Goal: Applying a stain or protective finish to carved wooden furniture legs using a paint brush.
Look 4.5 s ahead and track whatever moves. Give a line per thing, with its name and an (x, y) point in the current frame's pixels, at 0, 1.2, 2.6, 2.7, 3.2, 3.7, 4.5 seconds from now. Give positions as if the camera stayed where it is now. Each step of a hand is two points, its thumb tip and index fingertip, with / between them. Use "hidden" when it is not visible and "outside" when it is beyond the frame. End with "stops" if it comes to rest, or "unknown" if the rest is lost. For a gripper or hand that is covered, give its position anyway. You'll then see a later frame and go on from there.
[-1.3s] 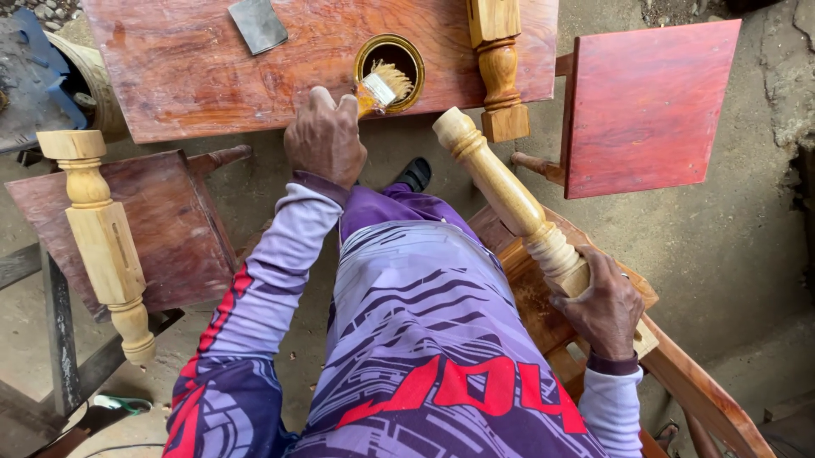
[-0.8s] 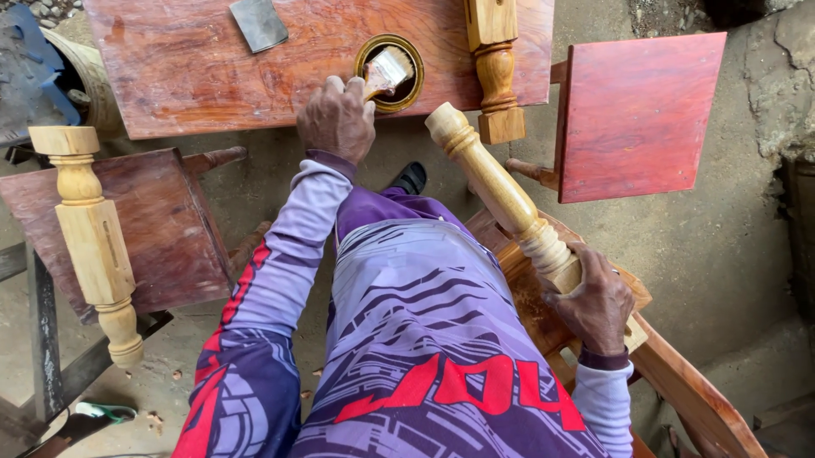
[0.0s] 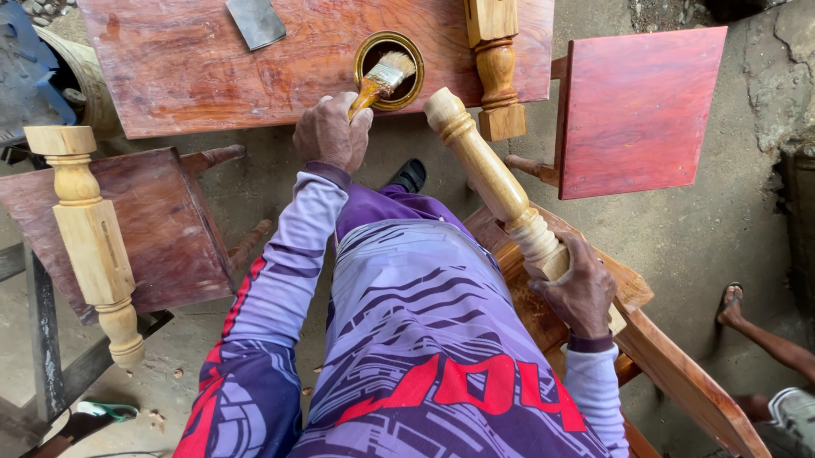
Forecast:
paint brush with amber handle: (378, 83) (333, 130) (358, 120) (388, 112) (400, 129) (393, 127) (362, 149)
pale turned wooden furniture leg: (521, 218) (504, 222) (495, 244) (492, 245) (495, 259) (501, 271) (494, 277)
left hand: (369, 112)/(357, 103) (300, 116)/(296, 123) (339, 137)/(333, 118) (363, 132)/(355, 112) (363, 147)/(357, 123) (363, 153)/(363, 124) (338, 169)/(337, 145)
right hand: (528, 280)/(557, 233) (514, 290)/(538, 241) (518, 315)/(499, 270) (515, 317)/(498, 270) (527, 325)/(506, 284) (538, 312)/(486, 307) (536, 315)/(498, 295)

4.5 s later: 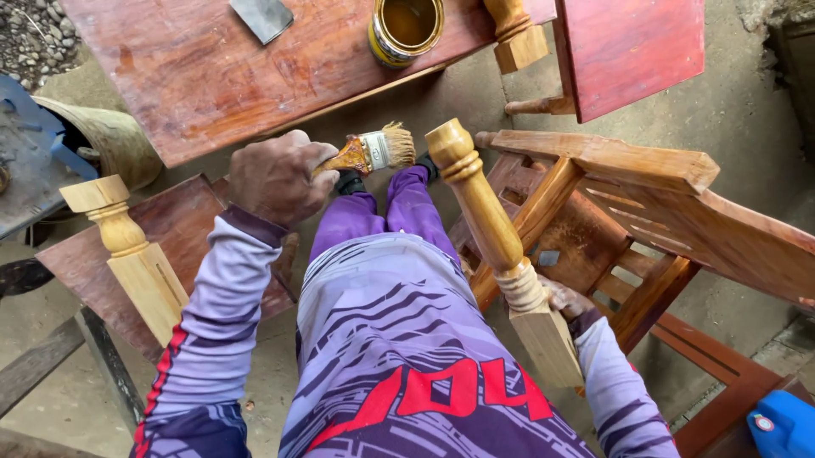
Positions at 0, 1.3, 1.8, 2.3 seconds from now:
paint brush with amber handle: (363, 153) (394, 126) (434, 122) (428, 136)
pale turned wooden furniture leg: (508, 261) (538, 223) (536, 226) (529, 225)
left hand: (341, 176)/(338, 152) (371, 122)/(363, 111) (418, 132)/(394, 133) (437, 142)/(395, 144)
right hand: (554, 296)/(514, 279) (552, 260)/(582, 223) (551, 262)/(576, 225) (548, 262)/(572, 229)

